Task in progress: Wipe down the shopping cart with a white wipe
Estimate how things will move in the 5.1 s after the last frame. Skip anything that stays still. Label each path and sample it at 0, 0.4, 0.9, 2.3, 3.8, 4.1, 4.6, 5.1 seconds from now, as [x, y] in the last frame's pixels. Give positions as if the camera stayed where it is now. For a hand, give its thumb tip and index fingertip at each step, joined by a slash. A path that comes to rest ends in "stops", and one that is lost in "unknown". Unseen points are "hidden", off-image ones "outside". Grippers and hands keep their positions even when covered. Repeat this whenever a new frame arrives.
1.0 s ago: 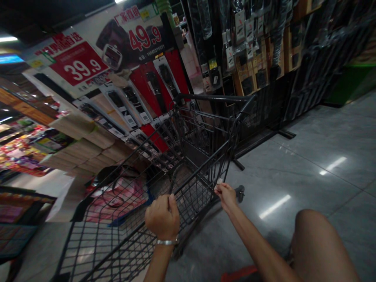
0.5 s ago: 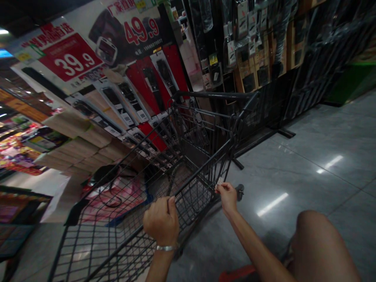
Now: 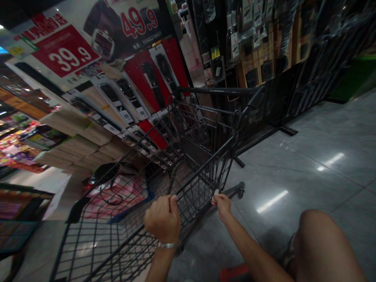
white wipe: [216, 193] [215, 186] [217, 176] [217, 193] [212, 191] [211, 197] [208, 200] [208, 194]
black wire shopping cart: [169, 176] [167, 183] [167, 183] [169, 183] [168, 182] [168, 182] [166, 187] [170, 183]
left hand: [174, 196]/[171, 201] [174, 196]/[172, 201] [175, 196]/[173, 201] [175, 196]/[174, 201] [177, 196]/[175, 202] [177, 196]/[175, 202] [183, 212]/[175, 198] [192, 225]/[191, 208]
right hand: [212, 193]/[216, 198] [214, 186]/[217, 188] [214, 178]/[215, 182] [213, 197]/[217, 195] [211, 192]/[211, 194] [208, 195]/[212, 200] [205, 197]/[208, 201] [207, 193]/[209, 195]

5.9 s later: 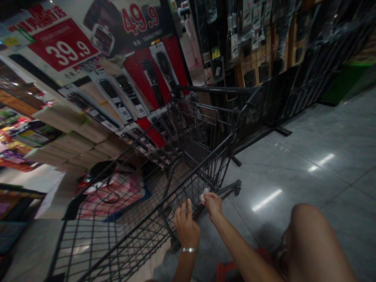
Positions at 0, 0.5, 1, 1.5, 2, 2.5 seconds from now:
white wipe: [204, 195] [205, 186] [207, 187] [207, 193] [207, 200] [205, 191]
right hand: [203, 193]/[206, 195] [204, 186]/[205, 187] [205, 186]/[207, 189] [205, 190]/[206, 193] [205, 199]/[207, 202] [203, 190]/[205, 192]

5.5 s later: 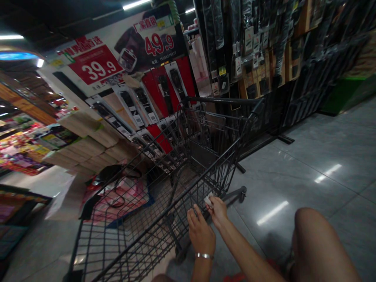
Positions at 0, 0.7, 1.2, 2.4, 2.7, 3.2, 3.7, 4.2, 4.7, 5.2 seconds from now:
white wipe: [209, 200] [207, 206] [205, 210] [203, 205] [202, 209] [205, 210] [205, 213] [205, 208] [211, 199] [210, 199]
left hand: [201, 225]/[195, 206] [202, 226]/[195, 205] [198, 232]/[197, 210] [186, 233]/[184, 213] [187, 234]/[185, 214] [188, 235]/[184, 214] [189, 238]/[185, 214] [191, 238]/[186, 214] [193, 238]/[188, 215] [195, 237]/[189, 214]
right hand: [207, 193]/[211, 198] [206, 201]/[208, 205] [203, 206]/[207, 209] [202, 201]/[206, 204] [201, 205]/[205, 209] [203, 209]/[206, 211] [203, 207]/[208, 209] [202, 209]/[205, 202] [208, 199]/[208, 196] [205, 203]/[205, 201]

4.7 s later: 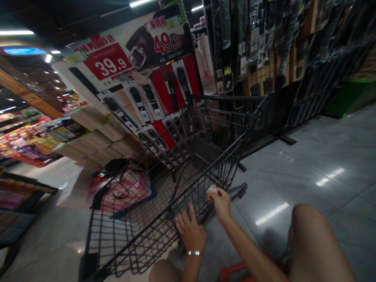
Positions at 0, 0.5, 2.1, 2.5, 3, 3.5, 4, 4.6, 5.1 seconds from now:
white wipe: [212, 190] [211, 191] [203, 203] [206, 201] [208, 206] [209, 204] [212, 196] [209, 193] [210, 199]
left hand: [194, 226]/[190, 205] [196, 225]/[191, 204] [196, 225]/[194, 204] [198, 225]/[194, 204] [200, 226]/[197, 204] [202, 227]/[197, 205] [188, 236]/[175, 222] [185, 225]/[179, 214] [189, 228]/[181, 212]
right hand: [210, 190]/[210, 188] [207, 193]/[207, 192] [200, 203]/[202, 202] [203, 202]/[204, 201] [206, 204]/[208, 207] [206, 202]/[207, 202] [208, 195]/[208, 197] [207, 194]/[205, 194] [209, 198]/[208, 197]

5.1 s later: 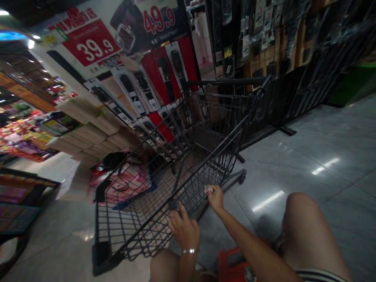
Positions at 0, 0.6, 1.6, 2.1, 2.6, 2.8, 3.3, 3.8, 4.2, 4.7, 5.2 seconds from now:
white wipe: [209, 190] [212, 188] [209, 194] [208, 192] [207, 191] [207, 191] [207, 196] [208, 198] [215, 203] [209, 192] [205, 190]
left hand: [187, 219]/[180, 204] [195, 218]/[187, 202] stops

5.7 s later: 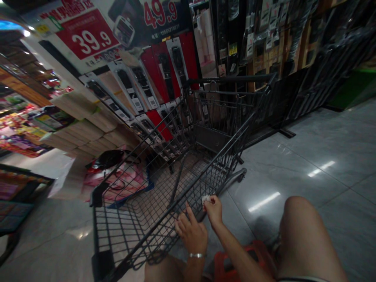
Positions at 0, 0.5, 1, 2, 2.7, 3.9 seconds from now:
white wipe: [206, 200] [208, 196] [208, 183] [210, 208] [206, 199] [205, 209]
black wire shopping cart: [180, 168] [178, 171] [178, 171] [179, 171] [179, 173] [173, 183]
left hand: [194, 222]/[186, 206] [194, 226]/[187, 208] [189, 233]/[181, 217] [188, 234]/[182, 213] [193, 232]/[186, 212] [194, 231]/[191, 213]
right hand: [204, 201]/[206, 201] [207, 196]/[209, 197] [209, 183]/[211, 184] [208, 208]/[208, 209] [203, 200]/[204, 198] [203, 213]/[206, 211]

